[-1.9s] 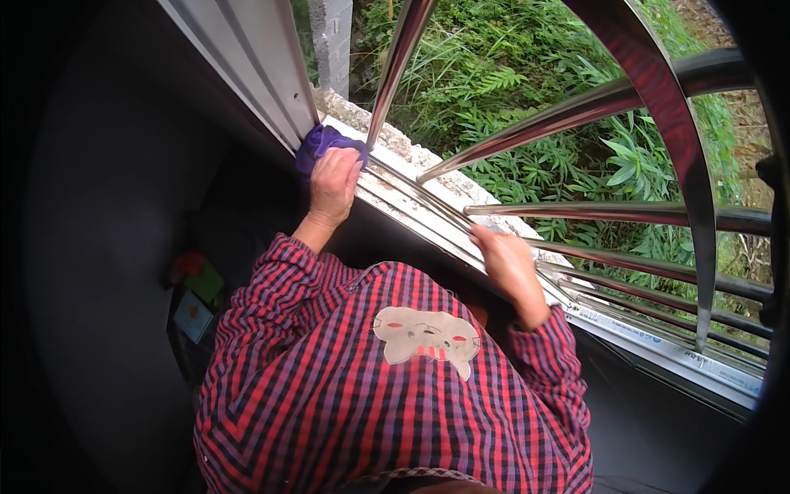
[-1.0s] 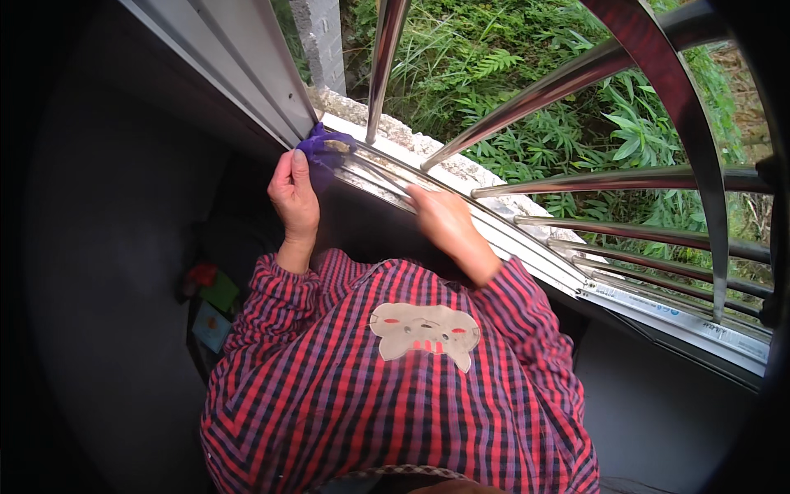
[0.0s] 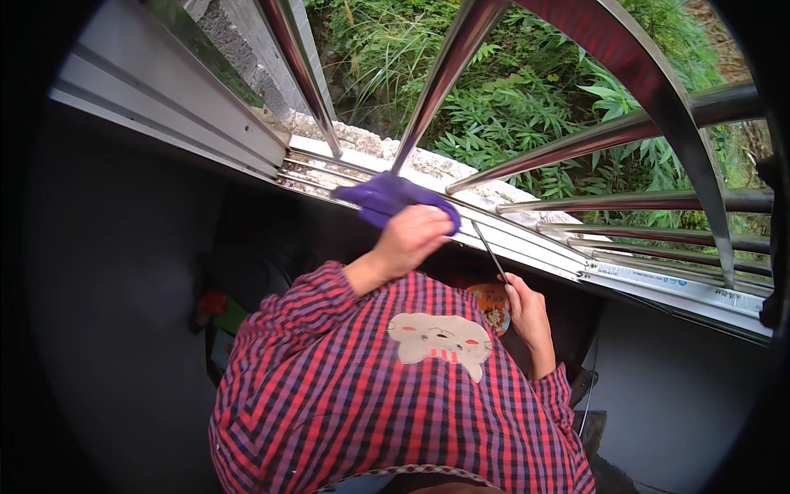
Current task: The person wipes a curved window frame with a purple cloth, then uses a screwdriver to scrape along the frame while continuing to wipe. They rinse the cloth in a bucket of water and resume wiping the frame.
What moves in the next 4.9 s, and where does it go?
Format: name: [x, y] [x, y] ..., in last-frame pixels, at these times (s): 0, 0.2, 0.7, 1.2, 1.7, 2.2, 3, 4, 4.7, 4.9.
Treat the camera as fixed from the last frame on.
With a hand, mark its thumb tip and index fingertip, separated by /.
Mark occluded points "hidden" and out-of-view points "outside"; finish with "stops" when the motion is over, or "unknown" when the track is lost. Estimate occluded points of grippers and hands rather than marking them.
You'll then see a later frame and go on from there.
purple cloth: [395, 199] [426, 207] [307, 156] [312, 159] [348, 175] [410, 255] [479, 244] [391, 198] [450, 211] [426, 204]
green-handled screwdriver: [495, 261] [507, 272] [474, 258] [485, 262] [454, 247] [413, 235] [501, 233] [522, 253] [544, 269] [522, 258]
left hand: [447, 239]/[449, 226] [477, 237]/[483, 228] [324, 172]/[325, 167] [282, 116]/[294, 114] [320, 166]/[337, 157] [372, 251]/[393, 244] [465, 244]/[455, 209] [382, 202]/[382, 184] [477, 243]/[479, 236] [439, 230]/[440, 222]
right hand: [509, 287]/[505, 277] [517, 296]/[512, 287] [489, 283]/[485, 273] [495, 286]/[490, 277] [476, 273]/[470, 262] [423, 267]/[432, 250] [501, 265]/[523, 243] [509, 270]/[514, 261] [523, 281]/[525, 277] [507, 275]/[511, 267]

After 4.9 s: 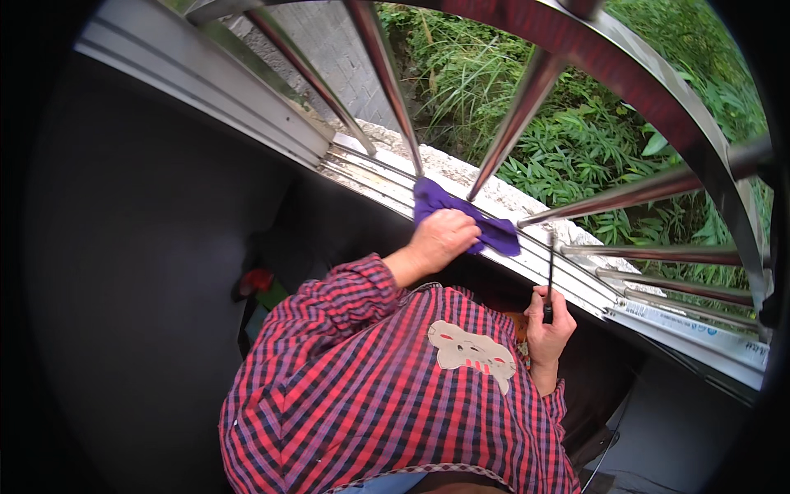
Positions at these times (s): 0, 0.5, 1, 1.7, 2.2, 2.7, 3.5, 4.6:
purple cloth: [459, 214] [363, 168] [376, 168] [378, 154] [416, 169] [416, 182] [377, 170] [346, 241]
green-handled screwdriver: [549, 279] [466, 235] [441, 192] [412, 193] [477, 201] [472, 198] [413, 191] [427, 169]
left hand: [470, 242]/[472, 233] [369, 195]/[372, 184] [378, 186]/[344, 157] [396, 188]/[386, 156] [418, 201]/[422, 174] [415, 205]/[411, 173] [397, 195]/[396, 180] [341, 247]/[337, 241]
right hand: [532, 295]/[537, 287] [483, 262]/[479, 241] [465, 219]/[464, 210] [424, 211]/[417, 196] [496, 225]/[495, 211] [494, 224]/[494, 217] [427, 206]/[424, 193] [443, 187]/[448, 185]

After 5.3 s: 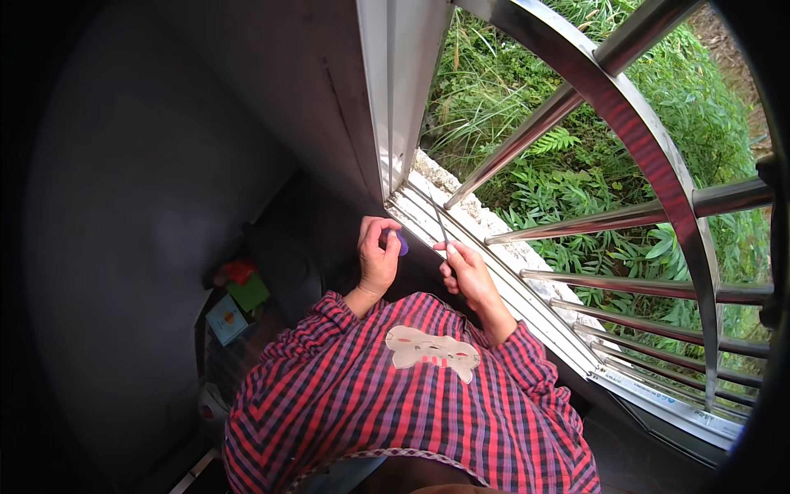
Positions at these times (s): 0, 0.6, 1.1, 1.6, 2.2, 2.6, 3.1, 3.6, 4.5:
purple cloth: [395, 241] [398, 235] [393, 235] [396, 235] [397, 236] [398, 236] [398, 234] [399, 238] [401, 209]
left hand: [393, 234]/[397, 228] [404, 234]/[406, 229] [399, 233]/[401, 228] [402, 234]/[402, 223] [401, 234]/[403, 223] [402, 236]/[404, 224] [402, 237]/[405, 222] [403, 238]/[406, 225] [445, 174]/[448, 166]
right hand: [447, 247]/[438, 248] [445, 239]/[445, 239] [455, 240]/[438, 238] [462, 255]/[468, 256] [443, 244]/[448, 244] [450, 232]/[432, 233] [455, 252]/[449, 257] [448, 239]/[459, 239] [446, 243]/[453, 221]

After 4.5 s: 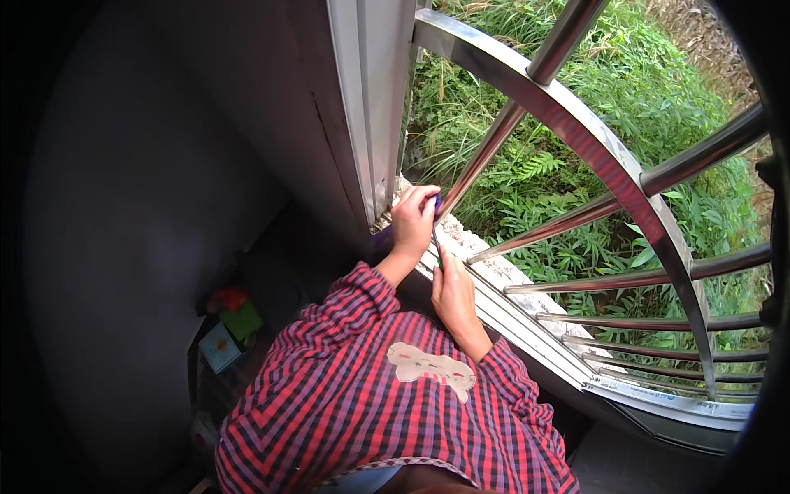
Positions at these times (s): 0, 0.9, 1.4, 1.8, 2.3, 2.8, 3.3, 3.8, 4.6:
purple cloth: [390, 235] [398, 229] [371, 268] [337, 271] [353, 277] [358, 274] stops
green-handled screwdriver: [438, 249] [452, 279] [437, 268] [441, 270] [419, 260] [411, 262] [414, 261] [411, 262] [428, 247]
left hand: [433, 199]/[436, 192] [398, 241]/[398, 228] [346, 269]/[345, 262] [312, 266]/[317, 252] [333, 269]/[335, 261] [337, 263]/[338, 257] stops
right hand: [435, 267]/[441, 245] [461, 309]/[462, 292] [455, 283]/[452, 275] [458, 285]/[456, 280] [433, 278]/[428, 268] [425, 281]/[422, 271] [426, 281]/[423, 268] [424, 281]/[420, 269] [438, 270]/[428, 263]

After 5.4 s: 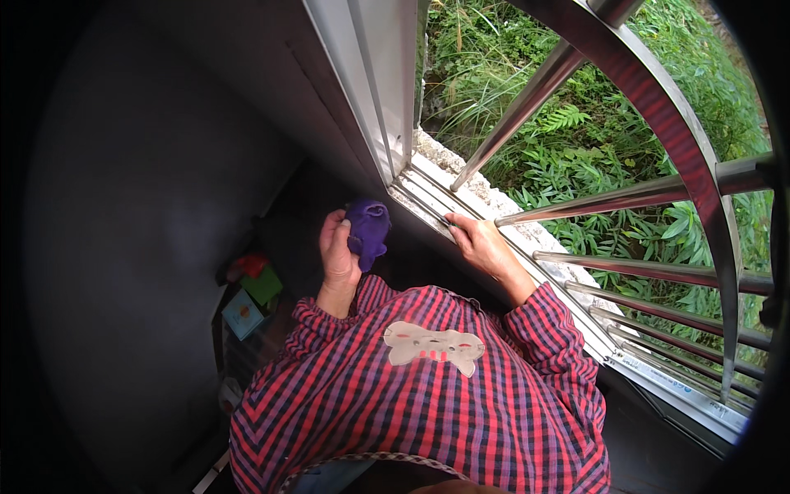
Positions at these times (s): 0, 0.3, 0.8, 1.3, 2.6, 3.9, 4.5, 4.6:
green-handled screwdriver: [436, 214] [431, 213] [441, 206] [453, 210] [437, 201] [455, 205] stops
right hand: [454, 230]/[449, 220] [448, 234]/[442, 222] [453, 221]/[438, 214] [469, 222]/[467, 217] [450, 221]/[446, 204] [470, 221]/[468, 215] [466, 221]/[462, 213] [466, 226]/[460, 215]

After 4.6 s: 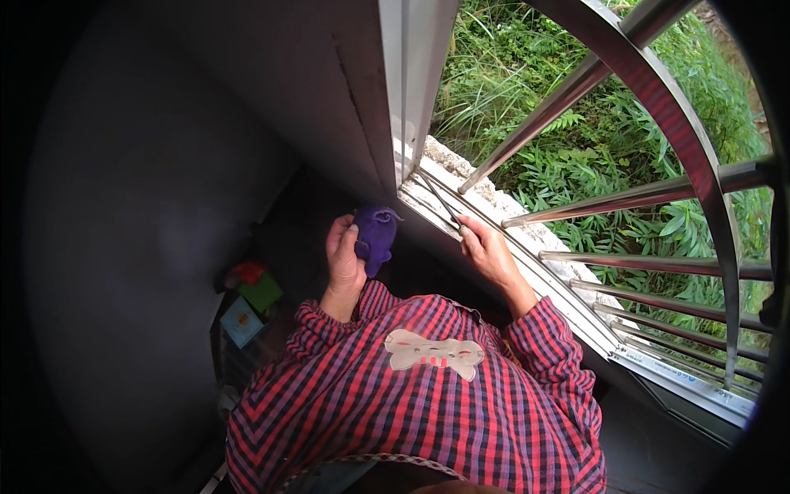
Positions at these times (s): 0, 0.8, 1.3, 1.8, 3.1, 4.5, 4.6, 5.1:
green-handled screwdriver: [448, 210] [451, 184] [469, 224] [456, 205] [448, 220] [453, 192] [465, 220] [458, 219]
right hand: [464, 230]/[458, 219] [451, 188]/[438, 185] [480, 240]/[484, 239] [465, 216]/[471, 217] [462, 235]/[462, 230] [459, 202]/[442, 203] [473, 235]/[458, 237] [469, 233]/[475, 236]

